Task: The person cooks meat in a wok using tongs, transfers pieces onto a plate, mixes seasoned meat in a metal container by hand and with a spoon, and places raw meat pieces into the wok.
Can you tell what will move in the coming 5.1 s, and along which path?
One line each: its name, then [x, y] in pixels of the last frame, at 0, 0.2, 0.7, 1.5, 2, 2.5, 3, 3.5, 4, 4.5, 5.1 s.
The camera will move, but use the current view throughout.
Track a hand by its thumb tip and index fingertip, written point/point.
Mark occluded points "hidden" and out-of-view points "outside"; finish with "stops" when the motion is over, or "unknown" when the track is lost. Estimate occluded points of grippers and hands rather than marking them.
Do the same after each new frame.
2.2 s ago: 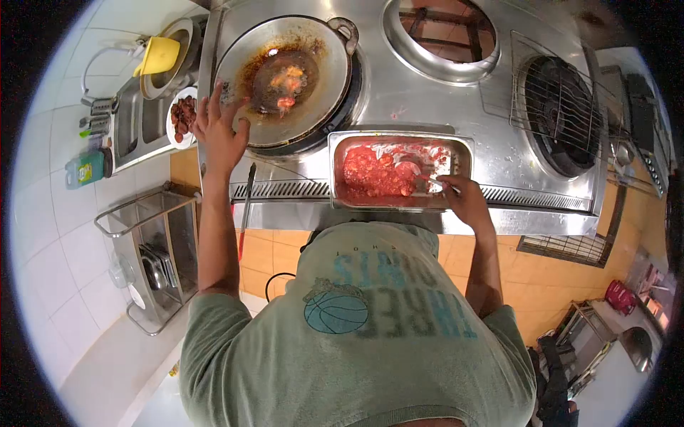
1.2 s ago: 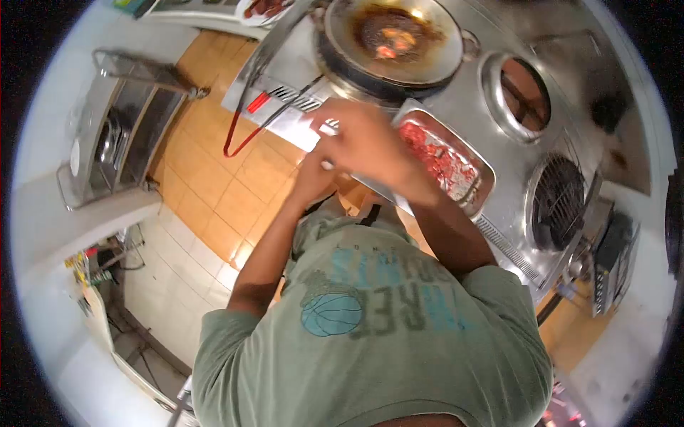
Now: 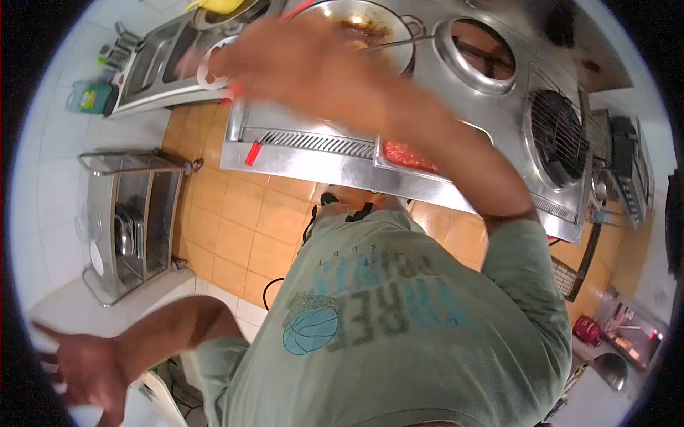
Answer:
metal tongs with red handles: [321, 43] [570, 102] [604, 218] [491, 113] [417, 50] [411, 31] [388, 42] [397, 30] [399, 40] [383, 44] [375, 52]
small orange meat piece: hidden hidden hidden hidden [355, 47] [355, 47] [355, 47] [355, 47] [345, 48] [334, 50] [335, 51]
right hand: [260, 103]/[217, 82] [552, 109]/[586, 70] [603, 256]/[632, 232] [543, 129]/[521, 131] [453, 56]/[452, 71] [443, 31]/[441, 47] [413, 36]/[422, 52] [421, 22]/[426, 39] [431, 36]/[435, 49] [415, 41]/[429, 58] [407, 50]/[423, 53]

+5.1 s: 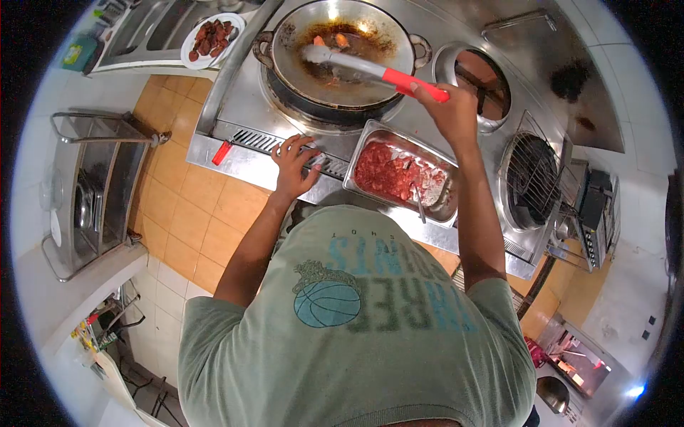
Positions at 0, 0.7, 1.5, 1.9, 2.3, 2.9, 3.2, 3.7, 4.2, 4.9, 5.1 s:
metal tongs with red handles: [374, 72] [432, 84] [485, 228] [367, 89] [340, 69] [516, 207] [499, 172] [340, 76] [446, 98] [475, 235] [473, 233]
left hand: [320, 165]/[318, 154] [321, 165]/[319, 154] [346, 167]/[347, 156] [332, 168]/[328, 156] [332, 170]/[328, 158] [333, 172]/[332, 160] [334, 171]/[332, 160] [333, 169]/[327, 157] [330, 172]/[328, 160] [380, 158]/[395, 158] [390, 148]/[413, 154]
right hand: [411, 88]/[426, 91] [472, 114]/[473, 126] [481, 269]/[491, 262] [383, 123]/[390, 122] [355, 96]/[364, 100] [505, 254]/[514, 245] [480, 226]/[470, 221] [361, 101]/[365, 102] [456, 156]/[472, 134] [456, 257]/[476, 257] [453, 254]/[477, 255]

